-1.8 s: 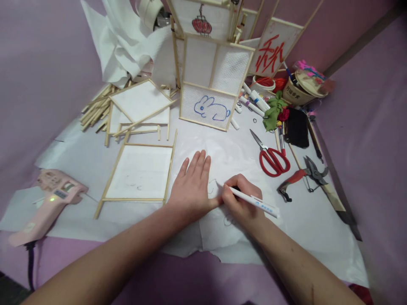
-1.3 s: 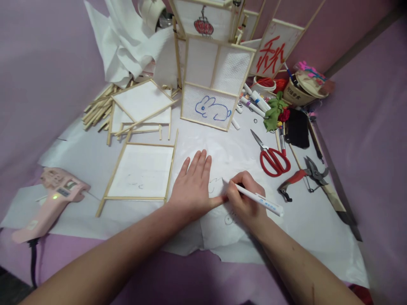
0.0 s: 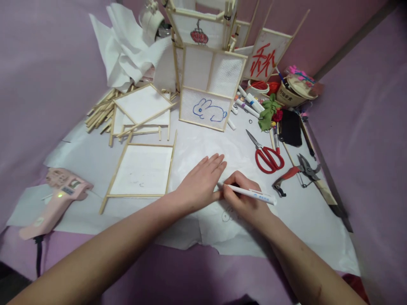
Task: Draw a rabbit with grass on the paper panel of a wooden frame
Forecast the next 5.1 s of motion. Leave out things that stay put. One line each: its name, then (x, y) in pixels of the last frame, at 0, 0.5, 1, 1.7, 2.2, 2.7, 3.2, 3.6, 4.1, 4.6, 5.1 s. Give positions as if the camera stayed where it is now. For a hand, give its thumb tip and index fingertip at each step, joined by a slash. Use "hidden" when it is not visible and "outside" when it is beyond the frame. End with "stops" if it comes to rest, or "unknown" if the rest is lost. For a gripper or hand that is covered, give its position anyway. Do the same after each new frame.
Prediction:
white pen: (246, 192) (247, 196) (248, 198) (253, 196) (257, 198) (256, 206) (274, 212) (268, 202) (257, 201) stops
left hand: (221, 188)/(224, 163) (223, 190)/(222, 160) (223, 190)/(222, 161) (227, 191)/(222, 161) (226, 195)/(222, 160) (226, 194)/(222, 161) (228, 197)/(223, 160) stops
right hand: (226, 186)/(228, 191) (226, 187)/(228, 191) (226, 187)/(227, 192) (233, 183)/(234, 187) (237, 185)/(238, 192) (233, 192)/(236, 200) (240, 190)/(241, 195) (241, 190)/(243, 196) (232, 192)/(234, 197) stops

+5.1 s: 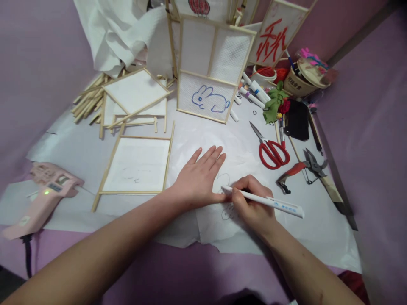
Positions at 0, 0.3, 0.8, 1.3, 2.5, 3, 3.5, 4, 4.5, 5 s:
white pen: (263, 200) (261, 200) (258, 199) (257, 198) (258, 197) (266, 198) (252, 197) (248, 200) (245, 200) (255, 203)
right hand: (236, 189)/(238, 195) (234, 190)/(236, 195) (233, 189)/(234, 195) (233, 189)/(234, 195) (234, 188)/(234, 193) (239, 187)/(239, 192) (226, 188)/(227, 193) (225, 186)/(224, 191) (221, 187)/(221, 194) (230, 189)/(232, 197)

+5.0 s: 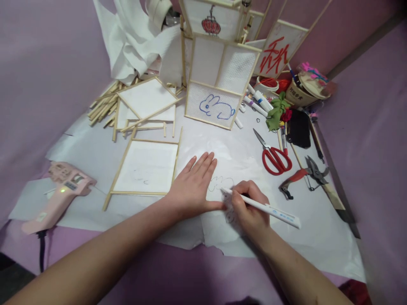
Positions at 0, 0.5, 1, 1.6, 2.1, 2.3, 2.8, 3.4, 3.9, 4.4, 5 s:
white pen: (260, 207) (291, 218) (295, 203) (312, 180) (303, 189) (295, 185) (300, 181) (282, 194) (283, 183) (277, 190) (278, 190)
white paper sheet with rabbit sketches: (223, 202) (223, 202) (221, 185) (223, 206) (221, 203) (217, 201) stops
left hand: (226, 206)/(215, 160) (223, 197)/(215, 160) (252, 291)/(256, 232) (246, 191)/(243, 182) (246, 200)/(243, 170) (244, 201)/(242, 170) (248, 192)/(247, 173) (247, 198)/(242, 163) (248, 202)/(243, 162) (247, 200)/(237, 158) (247, 200)/(237, 158)
right hand: (236, 193)/(237, 200) (261, 193)/(262, 193) (274, 180)/(276, 172) (280, 172)/(269, 169) (283, 181)/(275, 178) (274, 174)/(269, 174) (273, 173)/(268, 178) (254, 184)/(255, 187) (260, 176)/(258, 177) (250, 180)/(250, 184) (251, 180)/(253, 186)

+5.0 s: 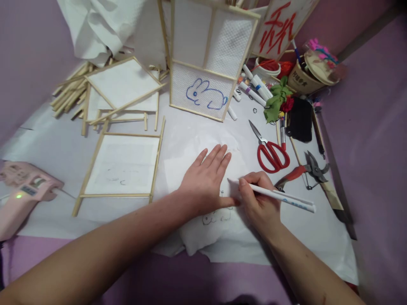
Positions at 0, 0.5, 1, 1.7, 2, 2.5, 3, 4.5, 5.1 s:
left hand: (238, 201)/(228, 154) (238, 199)/(229, 155) (234, 197)/(229, 155) (238, 199)/(228, 154) (237, 198)/(229, 155) (231, 194)/(229, 155) (235, 197)/(229, 155) (240, 200)/(228, 155) (238, 200)/(228, 155)

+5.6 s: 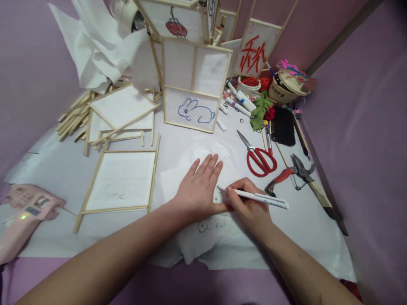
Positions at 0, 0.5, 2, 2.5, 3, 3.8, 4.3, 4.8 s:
white pen: (253, 197) (256, 196) (258, 196) (257, 195) (260, 195) stops
right hand: (229, 188)/(231, 193) (232, 187)/(234, 193) (233, 186)/(235, 191) (234, 184)/(235, 190) (236, 184)/(237, 191) (234, 186)/(237, 194) (237, 184)/(239, 192) (238, 184)/(240, 192)

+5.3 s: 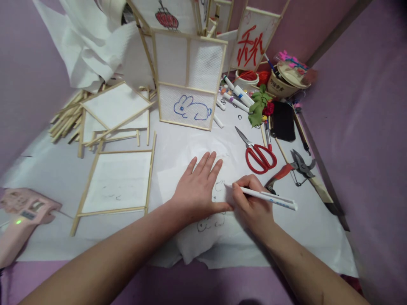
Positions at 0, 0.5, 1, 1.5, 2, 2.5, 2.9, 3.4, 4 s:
white pen: (260, 195) (259, 196) (259, 197) (258, 196) (258, 197) (260, 197) (263, 196) (266, 198) (267, 202)

